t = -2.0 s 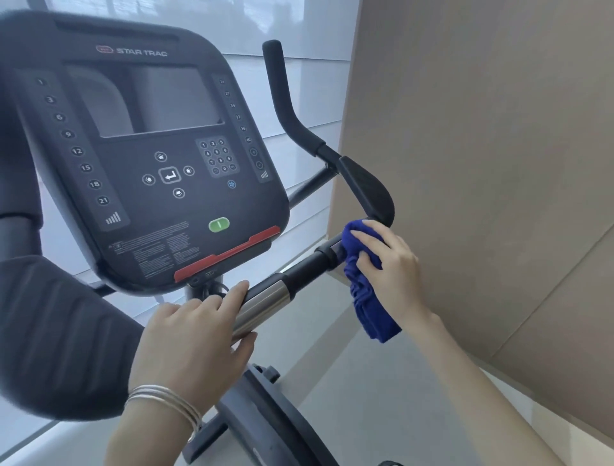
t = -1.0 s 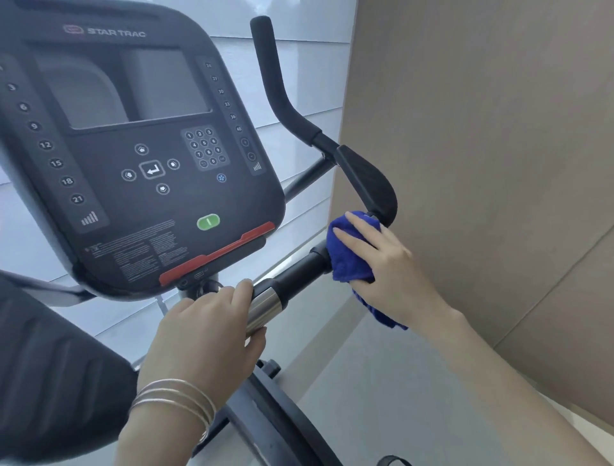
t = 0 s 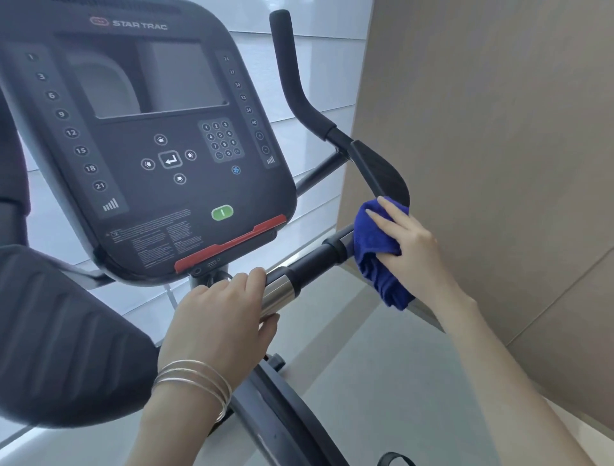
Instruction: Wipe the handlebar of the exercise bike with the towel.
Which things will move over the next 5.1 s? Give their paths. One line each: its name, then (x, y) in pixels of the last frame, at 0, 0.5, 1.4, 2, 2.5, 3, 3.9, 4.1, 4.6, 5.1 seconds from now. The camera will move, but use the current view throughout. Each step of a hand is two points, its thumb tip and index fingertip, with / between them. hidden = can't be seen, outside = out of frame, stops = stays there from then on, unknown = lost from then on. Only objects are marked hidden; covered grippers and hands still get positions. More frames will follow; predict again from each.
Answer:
blue towel: (374, 250) (376, 253) (376, 250) (363, 253) (362, 270) (383, 313) outside hidden hidden outside
left hand: (281, 301)/(265, 280) (259, 336)/(250, 301) (258, 335)/(248, 305) (263, 337)/(252, 304) (258, 335)/(249, 302) (272, 311)/(252, 298) outside unknown
right hand: (379, 246)/(371, 208) (369, 242)/(367, 213) (375, 248)/(383, 224) (352, 239)/(329, 224) (361, 263)/(359, 239) (384, 304)/(383, 275) outside unknown

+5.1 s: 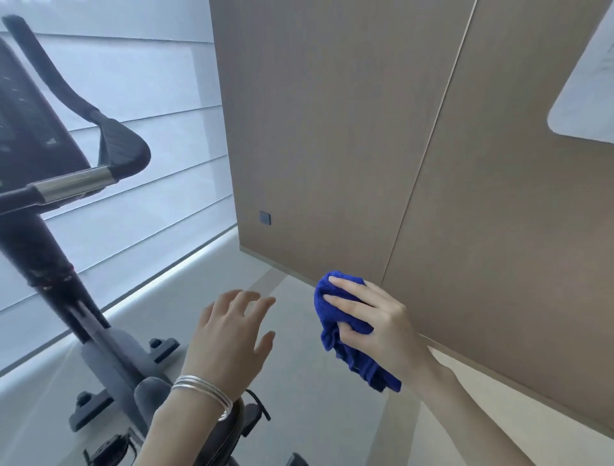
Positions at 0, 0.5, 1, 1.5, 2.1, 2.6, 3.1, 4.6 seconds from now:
blue towel: (342, 325) (346, 242) (274, 213) (197, 161) (117, 133) (90, 157) (83, 158) (148, 166)
left hand: (276, 325)/(275, 291) (304, 265)/(291, 240) (242, 229)/(223, 209) (185, 227)/(163, 206) (119, 183)/(83, 167) (72, 180)/(3, 169) (64, 186)/(10, 198) (73, 197)/(31, 187)
right hand: (344, 316)/(328, 296) (347, 241)/(333, 231) (272, 210)/(260, 205) (198, 161)/(186, 158) (109, 132)/(96, 132) (75, 165)/(70, 169) (88, 163)/(79, 167) (160, 175)/(161, 174)

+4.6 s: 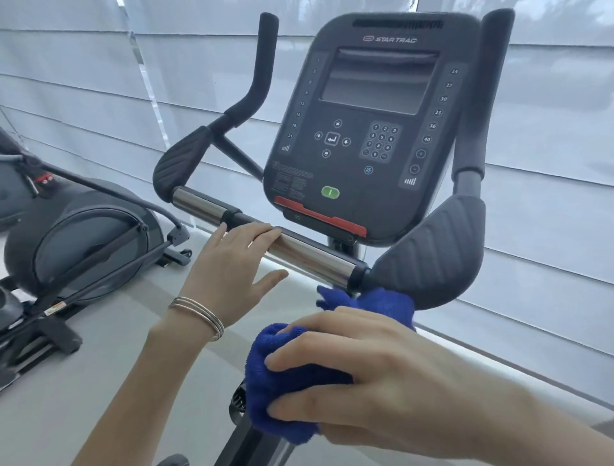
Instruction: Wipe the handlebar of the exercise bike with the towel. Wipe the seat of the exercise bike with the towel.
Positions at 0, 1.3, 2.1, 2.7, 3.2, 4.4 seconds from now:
blue towel: (307, 370) outside outside outside outside outside
left hand: (284, 272)/(275, 233) outside outside outside outside outside
right hand: (288, 423)/(291, 424) outside outside outside outside (153, 461)/(152, 452)

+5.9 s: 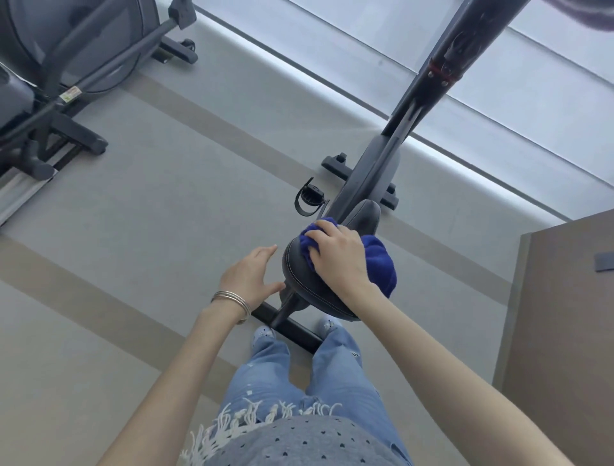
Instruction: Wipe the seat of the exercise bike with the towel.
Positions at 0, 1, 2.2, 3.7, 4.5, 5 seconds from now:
blue towel: (363, 254) (366, 289) (376, 296) (384, 306) (365, 315) (365, 271)
left hand: (284, 279)/(275, 240) (308, 292)/(306, 224) (331, 307)/(338, 234) (329, 308)/(336, 232) (294, 291)/(308, 230) (294, 289)/(305, 230)
right hand: (313, 238)/(309, 229) (364, 290)/(359, 279) (377, 279)/(379, 266) (387, 300)/(383, 282) (357, 324)/(362, 306) (330, 278)/(331, 263)

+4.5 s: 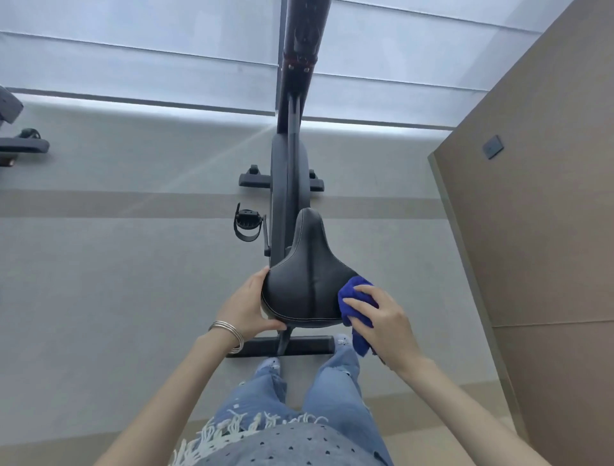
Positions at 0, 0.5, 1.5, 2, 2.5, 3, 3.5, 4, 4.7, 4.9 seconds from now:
blue towel: (357, 309) (336, 274) (301, 232) (311, 286) (375, 301) (357, 310) (379, 385) (346, 373) outside outside
left hand: (287, 326)/(268, 265) (286, 324)/(266, 266) (261, 322)/(253, 288) (254, 300)/(251, 272) (300, 320)/(271, 261) (294, 322)/(270, 264) (299, 335)/(274, 290) (307, 425)/(264, 392) outside outside
right hand: (355, 321)/(350, 304) (312, 297)/(306, 285) (263, 259)/(265, 256) (287, 326)/(278, 319) (364, 277)/(361, 267) (346, 311)/(347, 298) (372, 371)/(367, 358) (349, 387)/(340, 381) outside outside

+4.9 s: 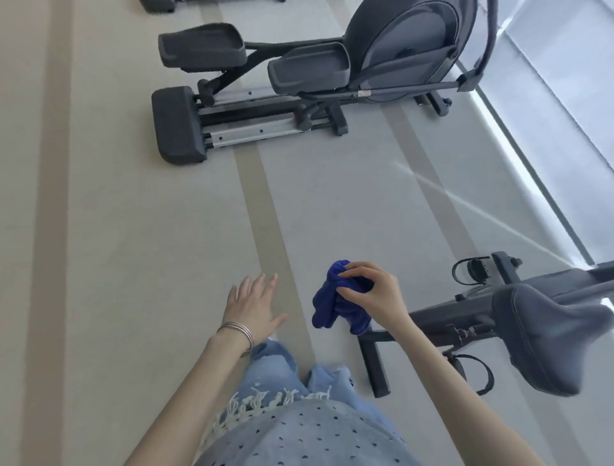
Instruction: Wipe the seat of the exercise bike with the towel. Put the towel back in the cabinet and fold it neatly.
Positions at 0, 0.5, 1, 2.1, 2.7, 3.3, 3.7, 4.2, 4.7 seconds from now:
blue towel: (340, 296) (228, 271) (133, 275) outside outside outside outside outside outside
left hand: (286, 308)/(272, 269) (184, 300)/(162, 266) (113, 324)/(72, 304) outside outside outside outside outside outside
right hand: (342, 290)/(339, 279) (230, 267)/(220, 256) (127, 273)/(112, 266) outside outside outside outside outside outside

